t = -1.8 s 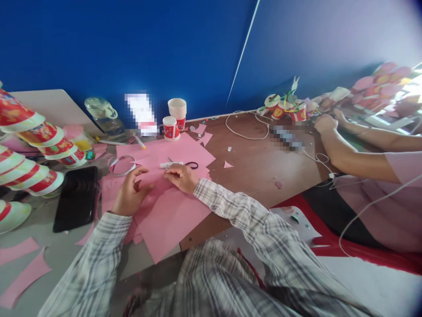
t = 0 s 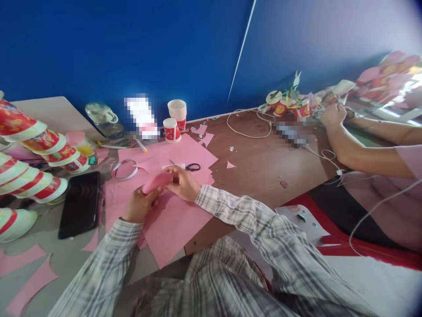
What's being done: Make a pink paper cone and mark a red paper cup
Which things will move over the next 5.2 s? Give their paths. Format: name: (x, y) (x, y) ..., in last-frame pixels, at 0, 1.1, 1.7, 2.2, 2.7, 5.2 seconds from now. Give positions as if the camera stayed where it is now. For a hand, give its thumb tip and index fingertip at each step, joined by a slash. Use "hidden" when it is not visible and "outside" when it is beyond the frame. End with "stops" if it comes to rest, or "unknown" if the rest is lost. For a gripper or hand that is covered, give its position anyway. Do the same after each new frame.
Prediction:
pink paper cone: (157, 182) (160, 185) (158, 184) (157, 195) (163, 201) (163, 201)
left hand: (161, 188)/(156, 199) (162, 188)/(159, 193) (161, 189)/(159, 189) (150, 195)/(149, 184) (134, 180)/(144, 175) (133, 182)/(139, 182)
right hand: (167, 185)/(164, 171) (168, 185)/(164, 170) (167, 185)/(165, 170) (169, 175)/(164, 174) (170, 188)/(163, 175) (172, 136)/(174, 127)

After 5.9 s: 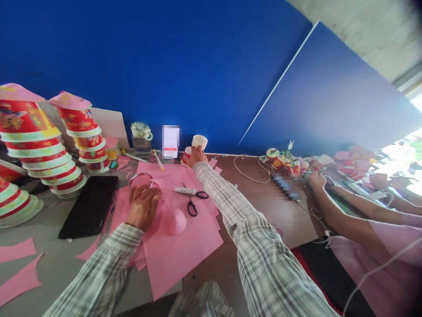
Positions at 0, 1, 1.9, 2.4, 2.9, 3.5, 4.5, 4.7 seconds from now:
small red paper cup: (187, 157) (153, 190) (150, 190) (151, 190) (158, 194) (161, 196) stops
white marker with yellow end: (158, 160) (158, 160) (156, 157) (189, 170) (185, 203) (182, 201) stops
left hand: (156, 197)/(162, 194) (161, 196)/(150, 180) (140, 187)/(154, 184) (145, 188)/(155, 184) (150, 194)/(159, 187) (156, 199)/(161, 188) stops
right hand: (184, 156)/(192, 150) (158, 187)/(159, 173) (153, 161)/(157, 158) (183, 189)/(182, 169) (182, 207)/(174, 203) (178, 202)/(173, 194) stops

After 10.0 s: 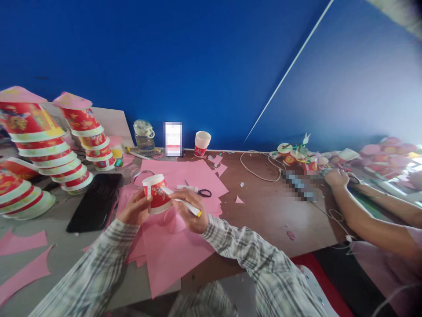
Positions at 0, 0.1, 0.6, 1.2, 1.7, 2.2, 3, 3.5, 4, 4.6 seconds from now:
left hand: (152, 198)/(159, 185) (151, 197)/(158, 182) (150, 193)/(159, 186) (161, 199)/(163, 186) (162, 200)/(163, 186) (161, 200)/(162, 185) (159, 200)/(162, 183) (158, 198)/(161, 185) (158, 199)/(161, 185) (160, 201)/(163, 185)
right hand: (177, 201)/(171, 195) (182, 199)/(176, 189) (171, 206)/(168, 193) (171, 206)/(166, 193) (171, 205)/(165, 193) (172, 206)/(165, 196) (177, 199)/(171, 190) (171, 209)/(165, 200) stops

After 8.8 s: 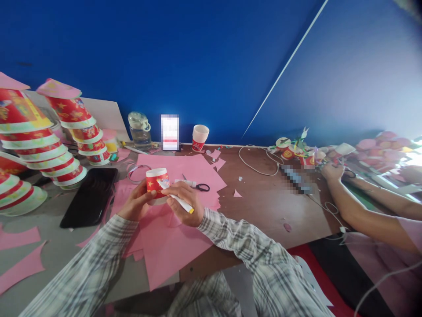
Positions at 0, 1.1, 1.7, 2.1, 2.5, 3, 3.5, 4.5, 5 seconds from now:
right hand: (170, 198)/(163, 191) (174, 193)/(168, 183) (167, 203)/(160, 192) (171, 198)/(165, 188) (170, 199)/(163, 189) (172, 195)/(166, 186) (174, 196)/(168, 187) (168, 204)/(161, 193) (167, 203)/(160, 192)

